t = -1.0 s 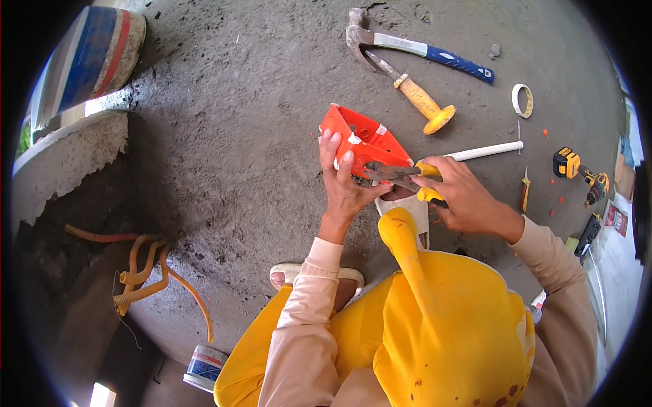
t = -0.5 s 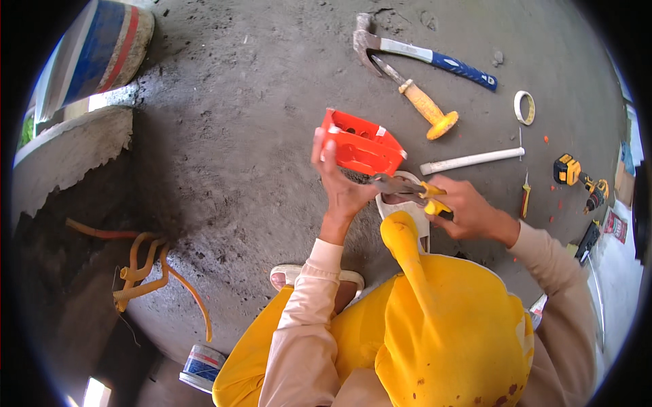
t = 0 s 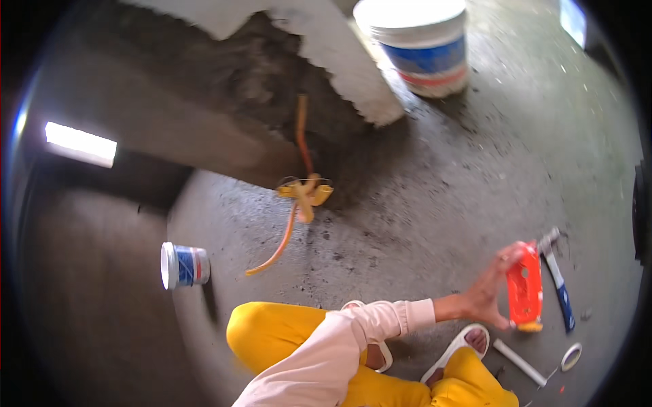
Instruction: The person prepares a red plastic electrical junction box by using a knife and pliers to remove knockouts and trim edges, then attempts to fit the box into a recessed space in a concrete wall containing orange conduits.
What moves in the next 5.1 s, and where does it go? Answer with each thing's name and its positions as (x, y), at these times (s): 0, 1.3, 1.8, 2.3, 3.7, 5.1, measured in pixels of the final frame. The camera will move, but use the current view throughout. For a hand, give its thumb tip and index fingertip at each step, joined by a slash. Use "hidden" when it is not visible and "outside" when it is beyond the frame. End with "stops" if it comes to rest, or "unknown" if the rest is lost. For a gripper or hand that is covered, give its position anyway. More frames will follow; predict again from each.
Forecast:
red plastic junction box: (524, 285) (288, 44) (282, 70) (269, 81) (298, 51) (345, 89)
orange flexible conduit: (302, 137) (324, 154) (318, 129) stops
left hand: (510, 317)/(517, 247) (351, 131)/(351, 122) (264, 97)/(269, 95) (268, 99)/(268, 95) (273, 79)/(277, 84) (311, 122)/(302, 118)
right hand: (498, 386)/(506, 380) (272, 53)/(268, 32) (278, 66)/(281, 55) (288, 87)/(286, 79) (304, 69)/(309, 64) (337, 85)/(335, 82)

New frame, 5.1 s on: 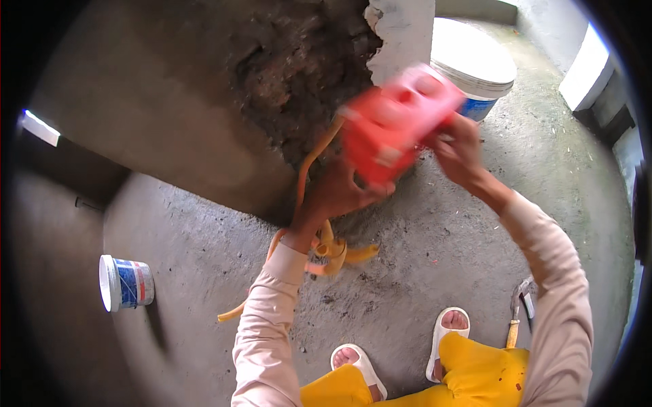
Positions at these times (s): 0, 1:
red plastic junction box: (399, 122) (521, 270)
left hand: (376, 158)/(362, 147) (418, 224)/(414, 212)
right hand: (420, 126)/(416, 119) (532, 346)/(533, 344)

